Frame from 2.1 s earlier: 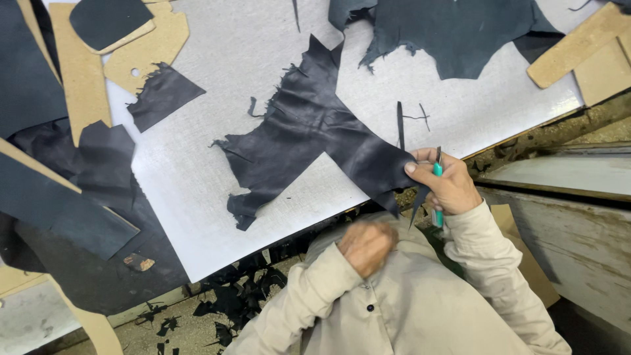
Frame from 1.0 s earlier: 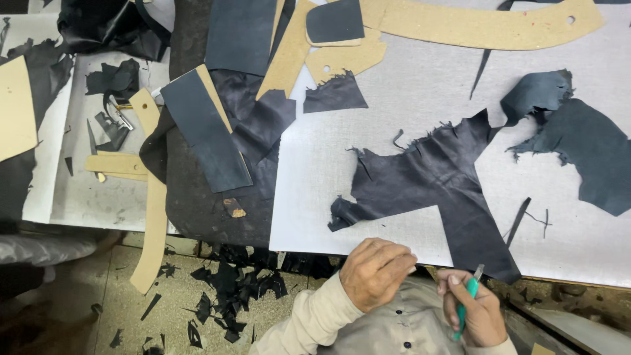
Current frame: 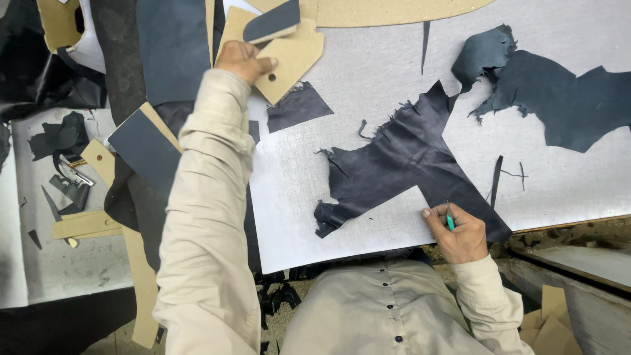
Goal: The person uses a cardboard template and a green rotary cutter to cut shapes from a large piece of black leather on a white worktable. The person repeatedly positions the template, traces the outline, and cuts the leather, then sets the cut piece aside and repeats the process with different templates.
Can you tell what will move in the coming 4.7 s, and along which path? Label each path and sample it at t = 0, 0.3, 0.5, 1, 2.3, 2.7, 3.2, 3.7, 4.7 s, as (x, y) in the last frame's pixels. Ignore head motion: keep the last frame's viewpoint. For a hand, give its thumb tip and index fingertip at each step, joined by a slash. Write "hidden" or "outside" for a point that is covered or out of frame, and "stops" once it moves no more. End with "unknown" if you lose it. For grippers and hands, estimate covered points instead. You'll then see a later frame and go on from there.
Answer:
large black leather piece: (399, 158) (399, 158) (399, 158) (404, 162) (406, 130) (424, 124) stops
green cutter: (450, 219) (446, 220) (476, 232) (562, 238) (480, 198) (476, 202) (482, 203) (506, 174) (503, 217)
tag-shaped cardboard template: (290, 61) (314, 106) (388, 206) (505, 205) (452, 161) (449, 163) (450, 161) (451, 165) (452, 170)
left hand: (280, 60)/(269, 63) (294, 96)/(293, 103) (367, 192)/(368, 189) (394, 121)/(368, 92) (403, 176)/(404, 163) (399, 163)/(401, 152) (397, 161)/(398, 151) (444, 197)/(428, 149) (445, 201)/(430, 152)
right hand: (426, 212)/(428, 217) (421, 215)/(424, 212) (453, 229)/(456, 204) (534, 230)/(534, 221) (471, 198)/(476, 181) (472, 197)/(474, 180) (475, 198)/(477, 182) (487, 172)/(505, 163) (495, 215)/(507, 198)

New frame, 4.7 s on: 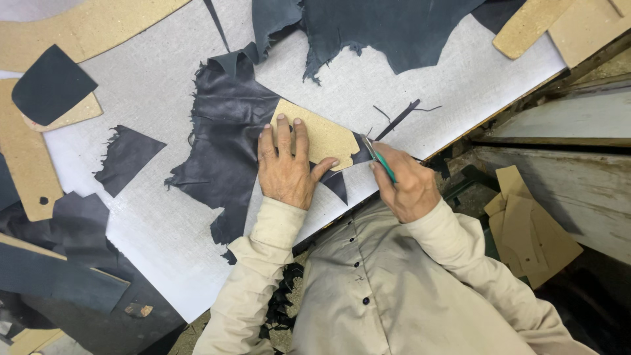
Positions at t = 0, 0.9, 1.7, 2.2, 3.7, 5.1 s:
green cutter: (383, 163) (381, 158) (399, 136) (363, 167) hidden hidden
tag-shaped cardboard template: (317, 136) (319, 133) (315, 136) (317, 137) (336, 144) (310, 129)
triangular black leather offcut: hidden (378, 144) (394, 161) (392, 149) stops
left hand: (338, 161)/(298, 121) (345, 160)/(326, 116) (339, 169)/(321, 124) (341, 166)/(322, 120) (320, 128)/(323, 108) (346, 151)/(322, 126)
right hand: (376, 163)/(379, 143) (395, 162)/(387, 151) (413, 149)/(395, 140) (372, 177)/(371, 161) (350, 184)/(343, 169) (342, 115)/(330, 108)

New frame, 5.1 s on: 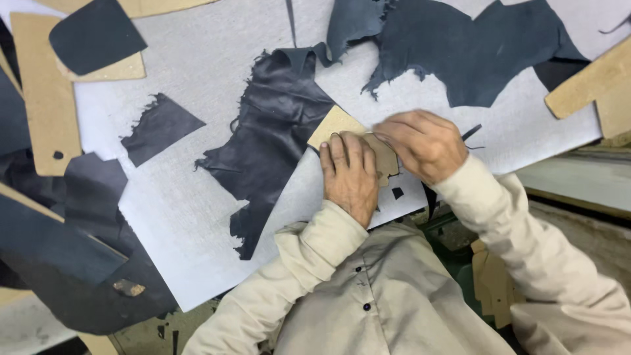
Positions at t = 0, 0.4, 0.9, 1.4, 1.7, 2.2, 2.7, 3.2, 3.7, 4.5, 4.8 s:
large black leather piece: (268, 133) (268, 133) (268, 133) (268, 133) (268, 133) (263, 123) (256, 129) stops
green cutter: hidden (357, 80) (420, 26) (444, 203) (458, 167) (479, 112) (428, 152) (210, 160) (158, 131) (286, 164) (244, 178)
tag-shaped cardboard template: (350, 140) (371, 158) (350, 144) (355, 144) (356, 142) (429, 97) (431, 103) stops
tag-shaped black leather cutout: hidden hidden hidden hidden hidden (354, 138) (379, 180) (146, 234) (116, 198) (214, 167) (190, 225)
tag-shaped black leather cutout: (94, 192) (94, 192) (94, 192) (94, 192) (94, 192) (94, 192) (94, 192) (94, 192) (112, 190) (190, 168) (173, 239)
blue-grey leather rectangle on cardboard template: (54, 237) (54, 237) (54, 237) (54, 237) (54, 237) (54, 237) (54, 237) (54, 237) (44, 213) (61, 209) (40, 211)
left hand: (376, 168)/(359, 139) (379, 179)/(361, 153) (377, 177)/(353, 143) (336, 171)/(320, 136) (339, 169)/(322, 138) (355, 132)/(317, 106) (371, 185)/(361, 176) (162, 239)/(152, 232) (113, 221)/(75, 242) (115, 210)/(47, 233) (132, 204)/(16, 219)
right hand: (388, 135)/(380, 126) (323, 140)/(307, 135) (366, 78)/(359, 77) (359, 189)/(390, 143) (369, 182)/(396, 142) (446, 115)/(474, 98) (397, 173)/(385, 141) (193, 179)/(192, 165) (145, 164)/(153, 137) (253, 163)/(261, 151) (227, 195)/(221, 179)

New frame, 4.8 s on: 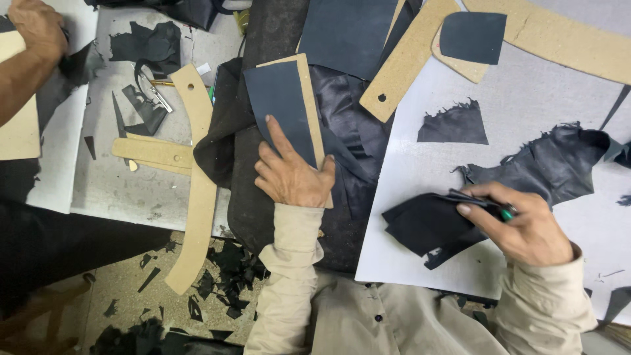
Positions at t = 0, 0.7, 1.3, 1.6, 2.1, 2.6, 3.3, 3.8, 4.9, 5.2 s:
green cutter: (501, 211) (397, 195) (497, 235) (539, 211) (539, 225) (556, 258) outside outside outside outside
tag-shaped cardboard template: outside outside outside outside outside outside outside (586, 339) outside outside
tag-shaped black leather cutout: (434, 219) (423, 174) (423, 174) (423, 174) (430, 182) (420, 180) stops
tag-shaped black leather cutout: (419, 222) (410, 172) (410, 172) (410, 172) (420, 165) (444, 175) stops
blue-grey leather rectangle on cardboard template: (288, 123) (270, 134) (267, 137) (258, 137) (247, 121) stops
folded black and grey leather scrap: (350, 153) (347, 145) (466, 203) (527, 173) (502, 191) (438, 154) stops
left hand: (333, 160)/(266, 116) (295, 177)/(245, 119) (322, 181)/(296, 169) (305, 181)/(294, 184) (416, 192)/(394, 152) (409, 218)/(412, 194) (419, 288)/(403, 255) (426, 338)/(413, 307) outside/(411, 348) (410, 341)/(399, 332)
right hand: (464, 212)/(463, 196) (353, 193)/(361, 159) (494, 200)/(487, 196) (514, 187)/(543, 182) (515, 207)/(516, 193) (547, 241)/(581, 230) outside outside outside (488, 352)/(488, 339)

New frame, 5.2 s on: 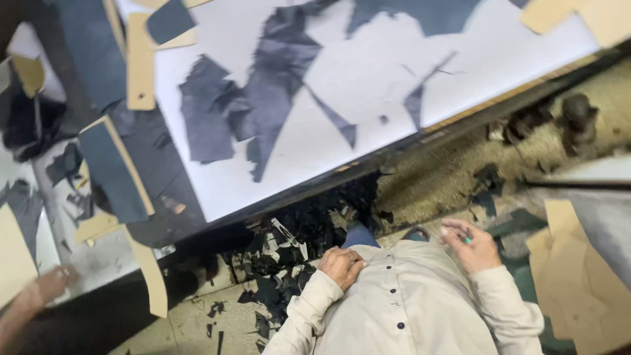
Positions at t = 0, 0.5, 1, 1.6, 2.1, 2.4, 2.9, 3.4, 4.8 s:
large black leather piece: (274, 84) (274, 84) (274, 84) (274, 84) (274, 84) (274, 84) (274, 84) (274, 84) (284, 94)
green cutter: (463, 238) (362, 163) (362, 156) (305, 137) (315, 85) (324, 93) (321, 92) (335, 173) (349, 56)
tag-shaped black leather cutout: (209, 131) (209, 131) (208, 131) (273, 121) (228, 102) outside outside hidden hidden
tag-shaped black leather cutout: (178, 116) (178, 116) (177, 122) (257, 113) (215, 95) outside outside hidden hidden
left hand: (364, 261)/(359, 260) (229, 136)/(204, 133) (220, 137)/(207, 136) (286, 153)/(248, 119) (228, 106)/(237, 103) outside outside (264, 153)/(244, 148) (275, 130)/(246, 112)
right hand: (442, 230)/(441, 219) (344, 164)/(343, 149) (341, 165)/(339, 157) (282, 140)/(283, 138) (292, 85)/(298, 76) (303, 97)/(307, 95) (299, 97)/(303, 93) (317, 179)/(315, 182) (330, 71)/(345, 49)

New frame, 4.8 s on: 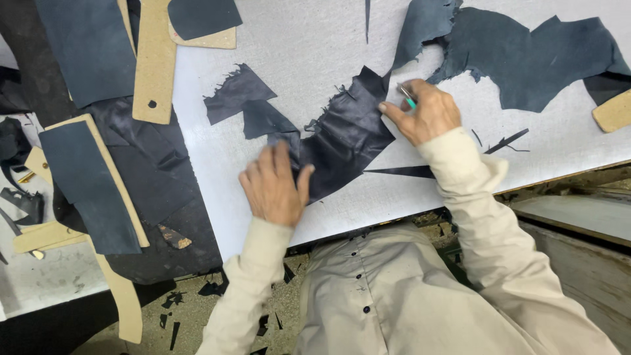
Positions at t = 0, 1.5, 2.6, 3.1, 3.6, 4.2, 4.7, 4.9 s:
large black leather piece: (340, 138) (353, 128) (347, 131) stops
green cutter: (408, 99) (439, 120) (501, 224) outside outside (571, 197) (420, 145) (420, 160)
long narrow cardboard template: (613, 111) (613, 111) (613, 111) (613, 111) (603, 96) (505, 202) (359, 145) (358, 146)
left hand: (310, 165)/(280, 141) (399, 184)/(359, 120) (369, 208)/(367, 158) (427, 182)/(415, 165) (564, 137)/(564, 100) (454, 199)/(467, 183) (321, 184)/(313, 164) (324, 187)/(314, 173)
right hand: (383, 109)/(404, 88) (437, 124)/(433, 93) (496, 210)/(510, 192) outside outside (531, 198)/(519, 184) (401, 143)/(408, 119) (407, 155)/(407, 135)

